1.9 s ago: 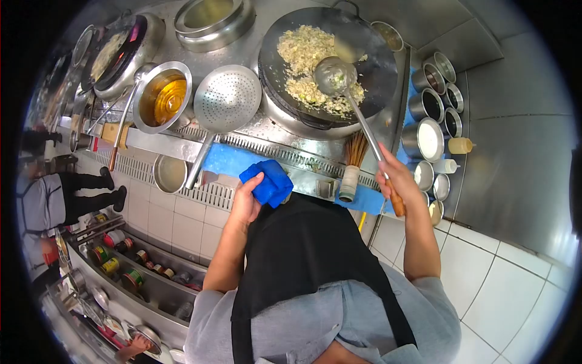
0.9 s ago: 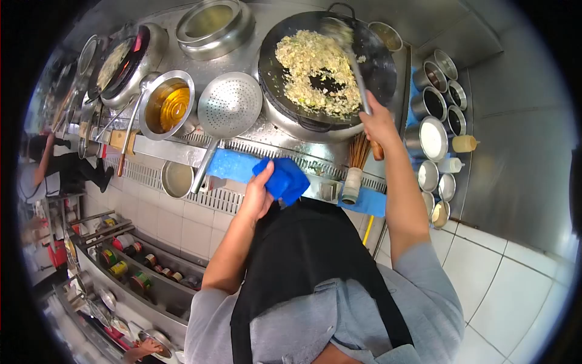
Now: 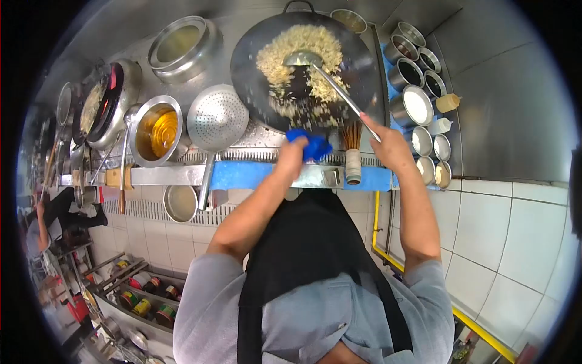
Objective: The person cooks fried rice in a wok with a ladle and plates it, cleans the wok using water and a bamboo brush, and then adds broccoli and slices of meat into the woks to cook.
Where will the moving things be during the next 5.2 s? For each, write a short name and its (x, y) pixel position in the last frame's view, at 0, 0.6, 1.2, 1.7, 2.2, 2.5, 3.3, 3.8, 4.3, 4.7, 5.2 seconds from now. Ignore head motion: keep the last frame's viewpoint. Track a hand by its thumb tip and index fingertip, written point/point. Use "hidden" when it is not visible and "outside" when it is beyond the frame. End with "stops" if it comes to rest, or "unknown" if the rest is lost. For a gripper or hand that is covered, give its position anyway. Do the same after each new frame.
black wok: (305, 75) (297, 84) (305, 66) (308, 62) (308, 61) (307, 62) (303, 73) (298, 70) (299, 65) (304, 63) (305, 65)
steel ladle with wooden handle: (334, 86) (360, 111) (311, 76) (319, 70) (340, 53) (326, 89) (341, 112) (376, 129) (333, 109) (331, 95) (327, 90)
folded blue cloth: (311, 146) (304, 153) (304, 120) (305, 119) (305, 120) (305, 120) (310, 129) (299, 121) stops
fried rice: (301, 64) (291, 78) (289, 60) (304, 59) (304, 57) (310, 62) (299, 78) (290, 78) (289, 64) (297, 64) (301, 68)
left hand: (305, 139)/(307, 139) (297, 146)/(298, 143) (297, 112)/(299, 113) (299, 111)/(300, 112) (298, 110)/(300, 112) (298, 112)/(301, 113) (303, 121)/(306, 122) (294, 113)/(296, 114) stops
right hand: (377, 141)/(366, 115) (406, 177)/(401, 145) (346, 121)/(335, 94) (359, 113)/(345, 88) (352, 92)/(352, 72) (379, 131)/(366, 106) (390, 166)/(381, 139) (431, 189)/(419, 158) (389, 162)/(373, 132) (379, 139)/(363, 112) (356, 127)/(348, 107)

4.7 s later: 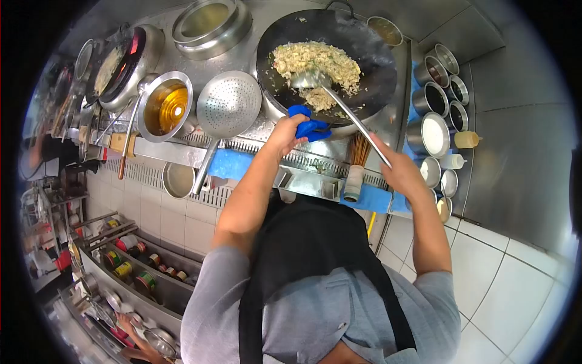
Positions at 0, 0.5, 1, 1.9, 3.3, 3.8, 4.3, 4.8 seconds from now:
black wok: (326, 68) (326, 70) (327, 70) (316, 93) (327, 68) (327, 75) (334, 82) (246, 146)
steel ladle with wooden handle: (346, 109) (342, 104) (340, 90) (360, 163) (373, 81) (373, 85) (352, 137) (281, 184)
folded blue cloth: (310, 126) (310, 126) (310, 125) (314, 169) (313, 127) (316, 142) (315, 155) (267, 207)
fried rice: (317, 69) (319, 74) (319, 70) (311, 106) (319, 69) (317, 78) (327, 89) (239, 161)
left hand: (306, 117)/(308, 116) (305, 116)/(307, 116) (306, 116)/(307, 117) (307, 157)/(310, 155) (313, 118)/(314, 118) (310, 135)/(311, 134) (312, 148)/(312, 145) (262, 202)/(263, 203)
right hand: (385, 166)/(374, 135) (364, 150)/(361, 126) (356, 134)/(355, 109) (412, 230)/(405, 195) (372, 132)/(382, 112) (387, 150)/(395, 126) (368, 170)/(355, 158) (310, 228)/(304, 201)

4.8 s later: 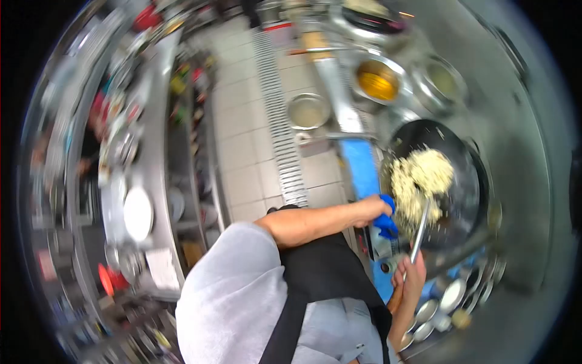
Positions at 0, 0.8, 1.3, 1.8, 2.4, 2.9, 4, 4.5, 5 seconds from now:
black wok: (430, 185) (138, 185) (153, 268) (153, 273) (154, 281) (157, 286) (154, 296) stops
steel ladle with wooden handle: (423, 221) (143, 161) (127, 184) (149, 177) (136, 222) (166, 218) (145, 262) (155, 198) (158, 234)
folded blue cloth: (387, 218) (172, 233) (200, 257) (200, 262) (196, 251) (194, 247) (191, 262) stops
fried rice: (420, 184) (137, 186) (163, 270) (165, 276) (166, 280) (172, 278) (169, 266) (177, 273) (152, 227)
left hand: (389, 213)/(388, 213) (168, 233)/(167, 228) (199, 257)/(195, 259) (198, 264)/(195, 266) (194, 252)/(191, 256) (193, 251)/(192, 257) (189, 263)/(189, 271) stops
right hand: (407, 257)/(413, 242) (164, 166)/(164, 162) (145, 176)/(140, 181) (182, 159)/(164, 161) (160, 188)/(150, 195) (164, 166)/(157, 182) (154, 218)/(145, 227) (166, 152)/(155, 164) (161, 186)/(153, 198)

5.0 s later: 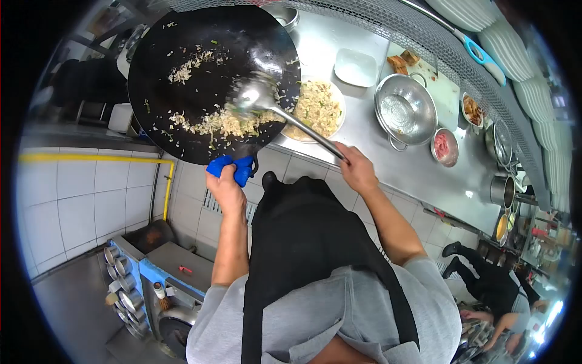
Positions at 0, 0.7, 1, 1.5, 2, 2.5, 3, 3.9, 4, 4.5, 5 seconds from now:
black wok: (215, 86) (219, 83) (215, 81) (219, 78) (222, 76) (219, 77) (217, 80) (214, 82) (212, 80) (212, 84) (201, 95)
steel ladle with wooden handle: (294, 121) (235, 116) (329, 126) (259, 119) (225, 99) (279, 108) (342, 126) (271, 102) (314, 120) (261, 79) (355, 110)
folded blue cloth: (232, 168) (235, 166) (232, 163) (233, 160) (233, 158) (234, 160) (227, 160) (222, 162) (220, 161) (230, 169) (223, 175)
left hand: (231, 164)/(224, 157) (231, 161)/(223, 153) (229, 159)/(220, 152) (230, 156)/(221, 146) (231, 153)/(223, 145) (230, 154)/(221, 145) (225, 155)/(216, 147) (220, 155)/(213, 148) (219, 156)/(211, 149) (227, 164)/(219, 156) (218, 171)/(210, 165)
right hand: (344, 161)/(338, 142) (300, 163)/(291, 141) (372, 172)/(366, 151) (319, 163)/(307, 140) (287, 153)/(276, 126) (339, 156)/(329, 133) (387, 174)/(382, 152) (332, 144)/(321, 122) (365, 160)/(356, 139) (319, 124)/(311, 103) (385, 182)/(386, 163)

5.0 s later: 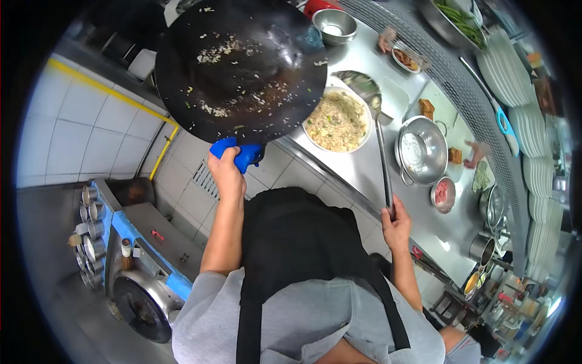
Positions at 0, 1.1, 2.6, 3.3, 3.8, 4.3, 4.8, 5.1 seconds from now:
black wok: (241, 68) (148, 298) (154, 310) stops
steel ladle with wooden handle: (379, 136) (102, 274) (113, 304) outside outside (148, 340) (144, 297) (138, 299)
folded blue cloth: (238, 153) (166, 301) (204, 298) (210, 299) stops
left hand: (235, 148)/(230, 139) (165, 304)/(163, 304) (198, 296)/(208, 303) (232, 278)/(239, 279) (260, 248)/(267, 250) (190, 238)/(198, 241) (178, 213)/(181, 217) (187, 235)/(194, 236)
right hand: (385, 210)/(391, 193) (116, 244)/(121, 240) (106, 297)/(105, 296) (191, 352)/(191, 353) outside (139, 325)/(146, 326) (123, 256)/(123, 268) (125, 261)/(125, 266)

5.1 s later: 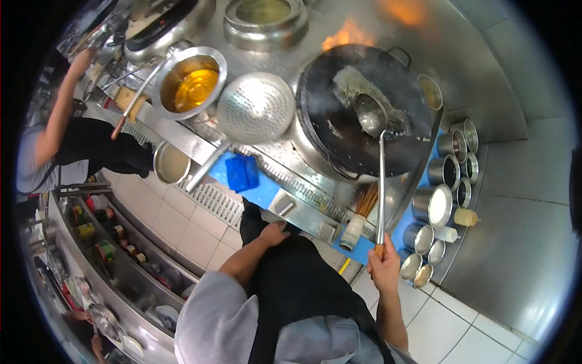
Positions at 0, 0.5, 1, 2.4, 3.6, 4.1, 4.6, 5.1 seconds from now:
steel ladle with wooden handle: (381, 159) (271, 14) (263, 13) (338, 149) (316, 128) (313, 125) (318, 100) (364, 113)
bamboo wok brush: (359, 217) (359, 217) (359, 217) (409, 145) (374, 117) (376, 104) (425, 152) (459, 134)
left hand: (289, 234)/(285, 224) (191, 194)/(181, 174) (188, 194)/(182, 173) (287, 184)/(302, 183) (261, 161)/(276, 159) (255, 151)/(271, 155) (246, 159)/(257, 136) (278, 176)/(288, 160)
right hand: (369, 252)/(380, 231) (269, 54)/(274, 51) (280, 47)/(266, 45) (393, 192)/(421, 172) (369, 150)/(381, 136) (374, 135)/(383, 120) (420, 181)/(431, 178) (425, 166)/(467, 164)

